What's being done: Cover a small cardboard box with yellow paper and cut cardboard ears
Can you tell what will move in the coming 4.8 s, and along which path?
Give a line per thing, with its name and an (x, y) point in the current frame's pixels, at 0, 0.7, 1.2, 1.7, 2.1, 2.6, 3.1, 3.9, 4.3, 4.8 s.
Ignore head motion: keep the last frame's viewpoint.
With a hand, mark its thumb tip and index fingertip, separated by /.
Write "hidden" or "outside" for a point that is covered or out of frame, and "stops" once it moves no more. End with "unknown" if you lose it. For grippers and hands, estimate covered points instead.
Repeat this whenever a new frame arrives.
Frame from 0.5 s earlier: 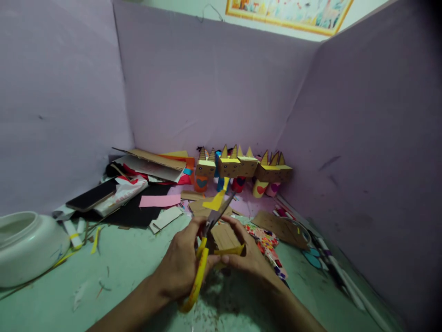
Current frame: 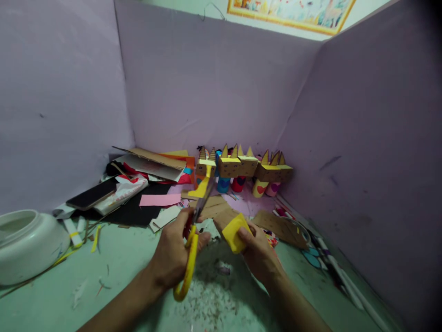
scissors with red and yellow handles: (193, 228) (192, 225) (185, 216) (196, 221) (197, 222) (178, 208) (184, 217) (208, 240) (199, 232) (209, 240)
small cardboard box with yellow paper: (233, 229) (268, 218) (228, 258) (228, 258) (228, 258) (228, 258) (222, 277) (253, 222) (252, 220) (250, 217)
L-shaped yellow paper scrap: (202, 187) (217, 209) (211, 204) (224, 217) (239, 216) hidden hidden hidden hidden hidden
left hand: (208, 235)/(201, 216) (183, 228)/(197, 209) (175, 220)/(190, 202) (188, 228)/(206, 210) (187, 227)/(203, 207) (166, 223)/(182, 196) (190, 220)/(189, 208) (191, 253)/(211, 221) (202, 235)/(206, 215) (201, 251)/(214, 224)
right hand: (236, 232)/(229, 218) (273, 217)/(258, 208) (233, 228)/(232, 223) (230, 217)/(221, 217) (243, 218)/(238, 220) (237, 256)/(228, 235) (225, 298)/(222, 260) (250, 229)/(247, 206) (259, 218)/(254, 210) (254, 223)/(250, 205)

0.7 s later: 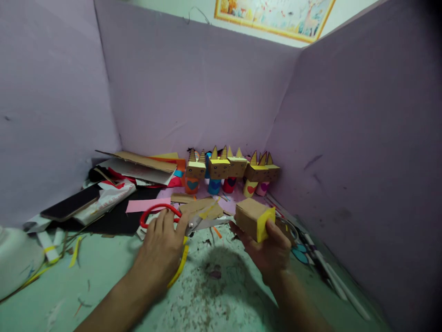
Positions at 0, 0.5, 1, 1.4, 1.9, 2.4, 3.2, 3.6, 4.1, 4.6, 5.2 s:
scissors with red and yellow handles: (181, 231) (174, 221) (185, 226) (186, 227) (166, 213) (172, 223) (198, 245) (188, 237) (199, 245) stops
small cardboard box with yellow paper: (254, 219) (216, 263) (216, 263) (216, 263) (216, 263) (212, 282) (242, 224) (241, 222) (239, 219) (233, 223) (233, 224)
L-shaped yellow paper scrap: (207, 212) (201, 208) (213, 220) (228, 218) hidden hidden hidden hidden hidden hidden hidden
left hand: (172, 234)/(186, 213) (163, 226)/(179, 207) (177, 234)/(195, 213) (176, 232)/(193, 211) (153, 230)/(171, 201) (178, 225)/(178, 213) (181, 259)/(201, 225) (191, 240)/(196, 219) (191, 256)/(204, 228) (188, 256)/(203, 230) (188, 253)/(202, 233)
right hand: (261, 217)/(247, 209) (223, 231)/(223, 225) (219, 220)/(210, 221) (232, 221)/(227, 222) (225, 260)/(216, 239) (214, 305)/(212, 264) (239, 230)/(236, 207) (248, 219)/(243, 212) (243, 225)/(239, 206) (234, 232)/(237, 212) (235, 232)/(236, 213)

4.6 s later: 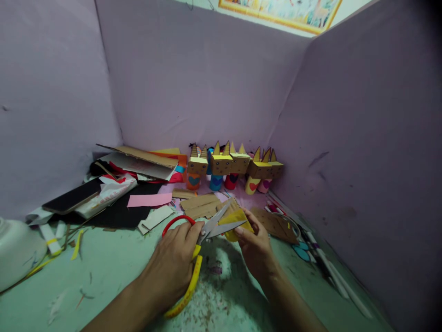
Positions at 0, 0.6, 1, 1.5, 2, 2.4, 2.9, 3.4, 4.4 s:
left hand: (189, 251)/(204, 226) (189, 249)/(203, 229) (185, 247)/(199, 230) (189, 250)/(204, 228) (188, 246)/(204, 230) (185, 249)/(202, 232) (184, 249)/(200, 232) (182, 251)/(199, 233) (182, 246)/(199, 230)

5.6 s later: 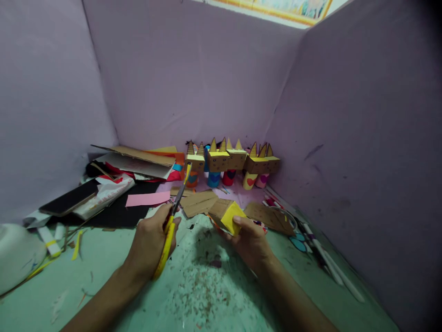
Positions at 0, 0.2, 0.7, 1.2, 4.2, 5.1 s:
scissors with red and yellow handles: (171, 221) (177, 224) (186, 233) (190, 240) (194, 246) (158, 229)
small cardboard box with yellow paper: (227, 217) (225, 220) (215, 238) (220, 231) (229, 221) (212, 240)
left hand: (179, 219)/(178, 213) (188, 223)/(183, 217) (205, 241)/(193, 222) (206, 235)/(203, 237) (193, 253)/(202, 250) (186, 226)/(181, 210)
right hand: (234, 218)/(228, 211) (229, 225)/(227, 207) (213, 249)/(212, 210) (213, 253)/(220, 206) (226, 224)/(226, 207) (209, 242)/(211, 220)

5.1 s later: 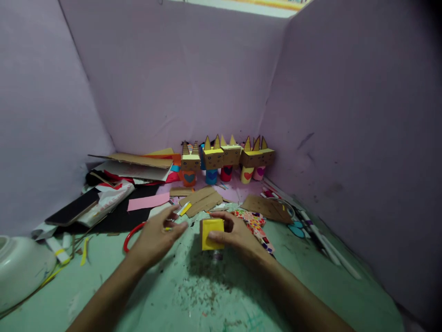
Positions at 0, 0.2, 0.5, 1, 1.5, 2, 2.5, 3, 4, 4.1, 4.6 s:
small cardboard box with yellow paper: (211, 234) (208, 231) (210, 238) (208, 237) (207, 227) (199, 222) (204, 220) (210, 234) (215, 231) (216, 233) (219, 234)
left hand: (185, 224)/(181, 210) (211, 240)/(207, 214) (212, 241)/(209, 219) (206, 234)/(204, 219) (206, 230)/(202, 214) (194, 222)/(198, 219) (188, 215)/(206, 224) (200, 222)/(219, 236) (214, 232)/(209, 231) (217, 237)/(210, 227) (221, 244)/(214, 220)
right hand: (208, 237)/(209, 216) (206, 251)/(206, 214) (209, 242)/(208, 221) (204, 249)/(205, 215) (214, 216)/(213, 207) unknown

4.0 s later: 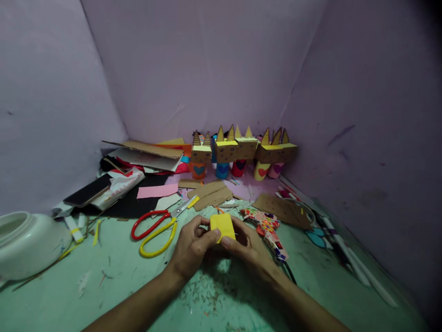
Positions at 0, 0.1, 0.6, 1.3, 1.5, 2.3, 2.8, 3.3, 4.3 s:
small cardboard box with yellow paper: (222, 230) (223, 232) (227, 234) (226, 235) (229, 231) (227, 235) (223, 236) (227, 235) (226, 244)
left hand: (221, 230)/(216, 228) (224, 236)/(217, 225) (228, 246)/(222, 218) (212, 252)/(223, 217) (207, 253)/(217, 210) (227, 244)/(219, 221) (223, 236)/(219, 218) (229, 252)/(222, 222) (224, 250)/(225, 228)
right hand: (223, 240)/(217, 219) (227, 242)/(219, 217) (229, 244)/(225, 213) (234, 262)/(229, 209) (228, 252)/(232, 208) (225, 246)/(225, 215) (223, 263)/(230, 210) (226, 255)/(224, 225) (232, 255)/(227, 212)

